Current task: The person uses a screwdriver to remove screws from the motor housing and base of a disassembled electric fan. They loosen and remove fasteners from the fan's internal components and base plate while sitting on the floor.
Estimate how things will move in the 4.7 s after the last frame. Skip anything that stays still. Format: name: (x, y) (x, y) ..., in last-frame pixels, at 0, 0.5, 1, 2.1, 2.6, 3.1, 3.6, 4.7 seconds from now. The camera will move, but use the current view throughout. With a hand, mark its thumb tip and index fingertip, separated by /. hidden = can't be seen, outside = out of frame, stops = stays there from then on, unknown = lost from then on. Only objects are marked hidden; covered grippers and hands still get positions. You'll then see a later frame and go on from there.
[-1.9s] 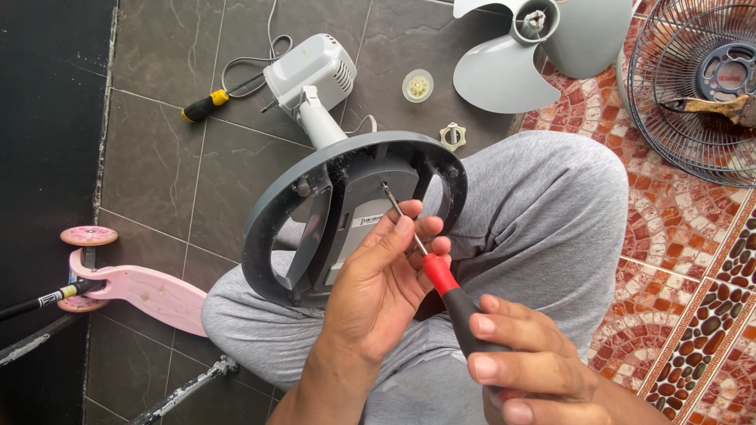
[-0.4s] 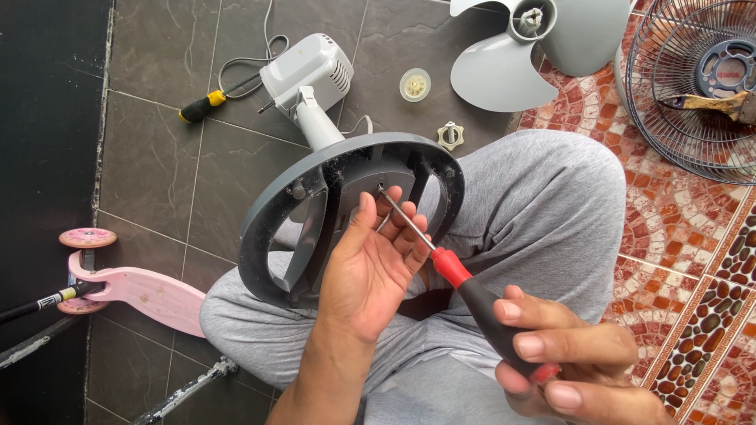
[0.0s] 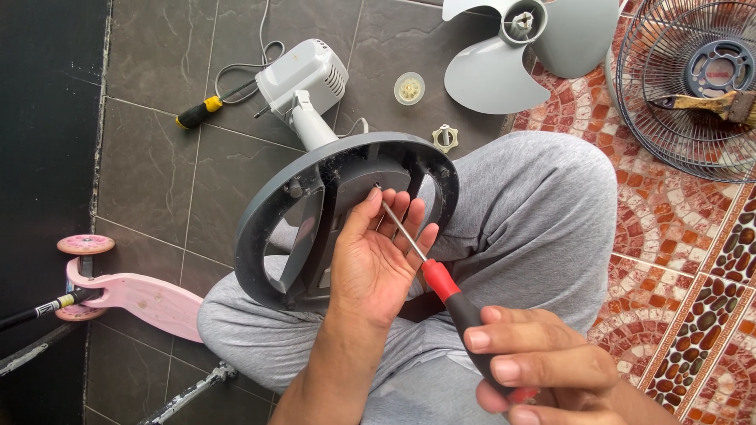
red and black screwdriver: (442, 281) (463, 301) (475, 275) (427, 269) (430, 333) (399, 350) (397, 350) (392, 341)
left hand: (373, 195)/(386, 198) (369, 194)/(382, 192) (374, 207)/(387, 198) (412, 302)/(423, 294) (402, 326)/(405, 308) (378, 326)/(407, 329) (379, 318)/(401, 334) (375, 305)/(393, 322)
right hand: (479, 393)/(520, 399) (528, 411)/(565, 419) (552, 346)/(614, 347) (493, 257)/(479, 207) (454, 376)/(442, 339) (417, 409)/(404, 370) (406, 410)/(396, 369) (398, 402)/(388, 367)

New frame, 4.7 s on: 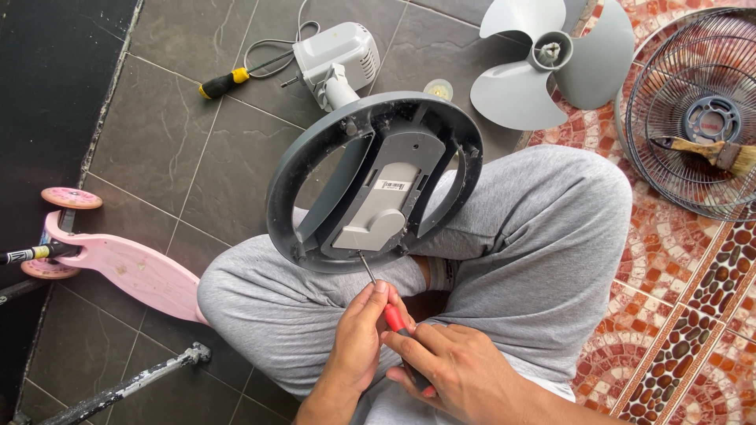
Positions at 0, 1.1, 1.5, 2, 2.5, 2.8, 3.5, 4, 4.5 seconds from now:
red and black screwdriver: (393, 319) (386, 319) (389, 319) (389, 322) (390, 320) (396, 317) (356, 283) (348, 279) (351, 274)
left hand: (379, 283)/(394, 303) (370, 282)/(394, 293) (373, 280)/(392, 278) (373, 278)/(391, 271) (372, 277)/(391, 266) (368, 273)/(390, 262) (342, 286)/(351, 254) (358, 285)/(353, 253) (354, 285)/(349, 246)
right hand: (394, 377)/(390, 340) (403, 337)/(389, 357) (394, 342)/(399, 358) (393, 344)/(383, 352) (392, 346)/(385, 347) (412, 342)/(395, 347) (384, 295)/(369, 263) (371, 302)/(372, 266) (375, 291)/(369, 258)

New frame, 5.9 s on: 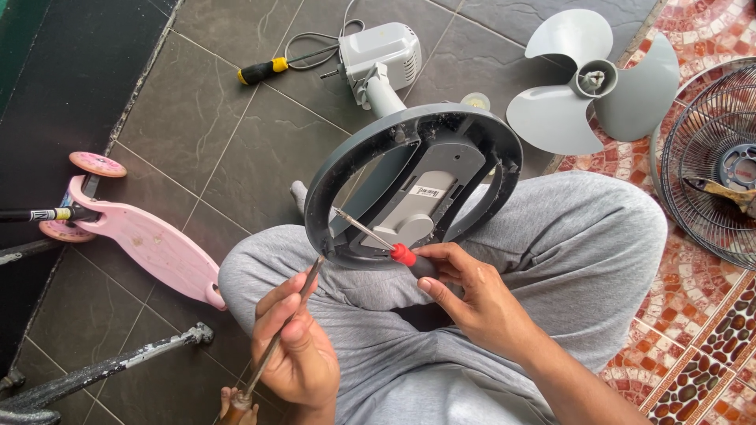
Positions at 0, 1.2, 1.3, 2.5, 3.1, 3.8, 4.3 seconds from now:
red and black screwdriver: (403, 255) (409, 253) (409, 252) (402, 260) (397, 276) (431, 333) (427, 328)
wooden-handled screwdriver: (262, 364) (291, 355) (290, 353) (241, 377) (217, 383) hidden hidden
left hand: (288, 322)/(289, 294) (317, 294)/(317, 269) (317, 293)/(315, 269) (239, 379)/(243, 340) (231, 378)/(238, 335) (421, 311)/(442, 318) (418, 303)/(441, 312)
right hand: (420, 284)/(416, 255) (425, 282)/(422, 256) (425, 282)/(422, 256) (420, 287)/(416, 260) (417, 300)/(411, 272) (454, 380)/(451, 358) (447, 366)/(445, 354)

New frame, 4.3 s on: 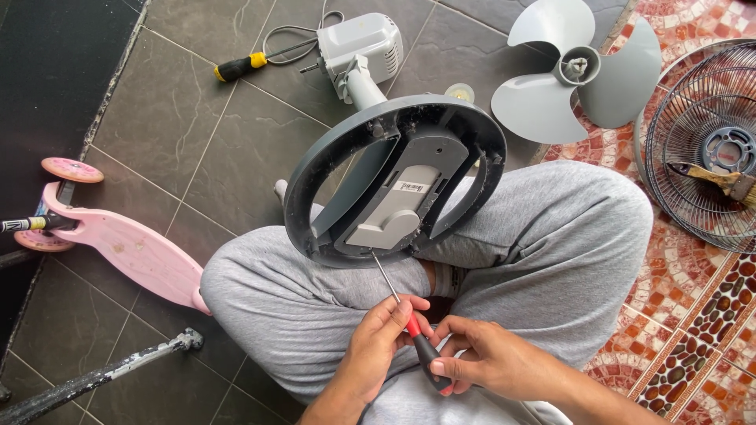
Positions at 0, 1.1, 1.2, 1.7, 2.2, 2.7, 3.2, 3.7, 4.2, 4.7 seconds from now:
red and black screwdriver: (412, 326) (411, 322) (410, 321) (402, 316) (390, 317) (390, 313) (390, 299) (383, 287) (386, 260) (393, 261)
fan body with round grey base: (391, 155) (391, 155) (391, 155) (391, 155) (391, 155) (391, 155) (382, 139) (379, 130) (408, 115) (403, 111)
left hand: (403, 302)/(426, 309) (404, 299)/(429, 303) (404, 298)/(429, 304) (394, 290)/(424, 284) (377, 282)/(406, 277) (377, 274)/(395, 269) (379, 270)/(393, 255) (374, 253)/(390, 237) (382, 243)/(393, 231) (395, 253)/(393, 235)
right hand: (433, 364)/(431, 351) (433, 362)/(431, 354) (432, 359)/(430, 353) (426, 336)/(401, 344) (411, 346)/(388, 345) (409, 339)/(384, 338) (404, 321)/(391, 324) (392, 308)/(386, 316) (384, 265)/(383, 274) (408, 217)/(423, 215)

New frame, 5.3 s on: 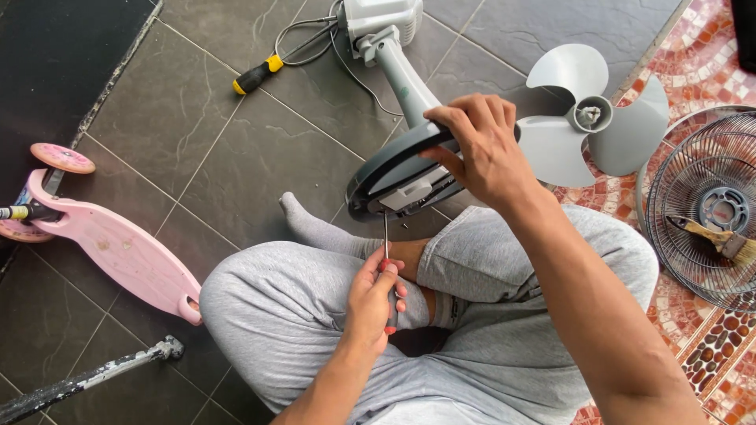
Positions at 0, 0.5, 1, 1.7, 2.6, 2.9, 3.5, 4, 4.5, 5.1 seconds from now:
red and black screwdriver: (389, 275) (392, 242) stops
fan body with round grey base: (425, 133) (424, 109) (431, 106) (416, 99) (429, 97) (430, 97) (428, 94) (430, 97) stops
left hand: (393, 266)/(391, 245) (398, 238)/(392, 226) (398, 239)/(398, 237) (399, 243)/(388, 230) (399, 239)/(400, 242) (397, 236)/(408, 238) (393, 236)/(403, 240) (375, 234)/(393, 243) (386, 238)/(399, 241) (391, 237)/(387, 221)
right hand: (424, 156)/(430, 112) (421, 121)/(435, 79) (427, 128)/(440, 86) (349, 156)/(362, 116) (373, 142)/(402, 117) (373, 141)/(402, 116) (370, 141)/(403, 116) (367, 140)/(397, 117) stops

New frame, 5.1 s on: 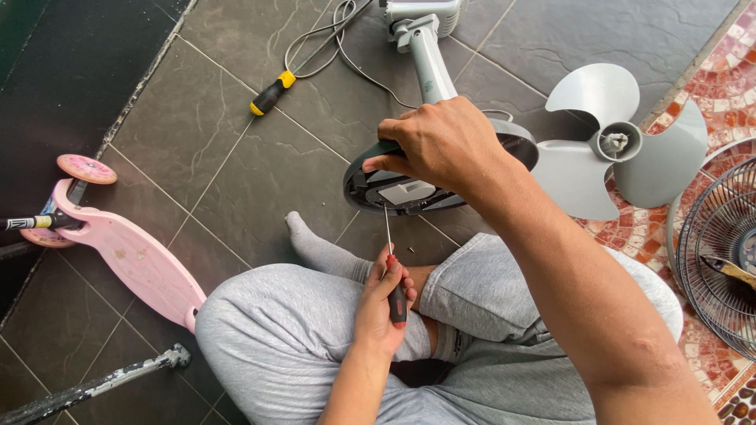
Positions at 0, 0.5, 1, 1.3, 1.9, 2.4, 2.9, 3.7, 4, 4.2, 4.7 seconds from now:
red and black screwdriver: (392, 266) (388, 261) (395, 259) (395, 254) (384, 254) (381, 246) (382, 247) (374, 240) stops
fan body with round grey base: (438, 129) (439, 124) (424, 118) (424, 118) (424, 118) (424, 118) (425, 109) (436, 105) stops
left hand: (395, 262)/(394, 243) (376, 257)/(397, 260) (384, 254)/(402, 253) (384, 249)/(402, 259) (393, 276)/(381, 264) (391, 265)/(380, 255) (391, 260)/(381, 255) (377, 244)/(373, 251) (357, 238)/(381, 243) (351, 242)/(367, 247) (366, 236)/(372, 243)
right hand: (365, 171)/(407, 147) (365, 170)/(404, 146) (382, 178)/(380, 153) (387, 223)/(391, 218) (379, 212)/(371, 222) (372, 227)/(390, 222) (399, 133)/(435, 103) (401, 125)/(449, 108) stops

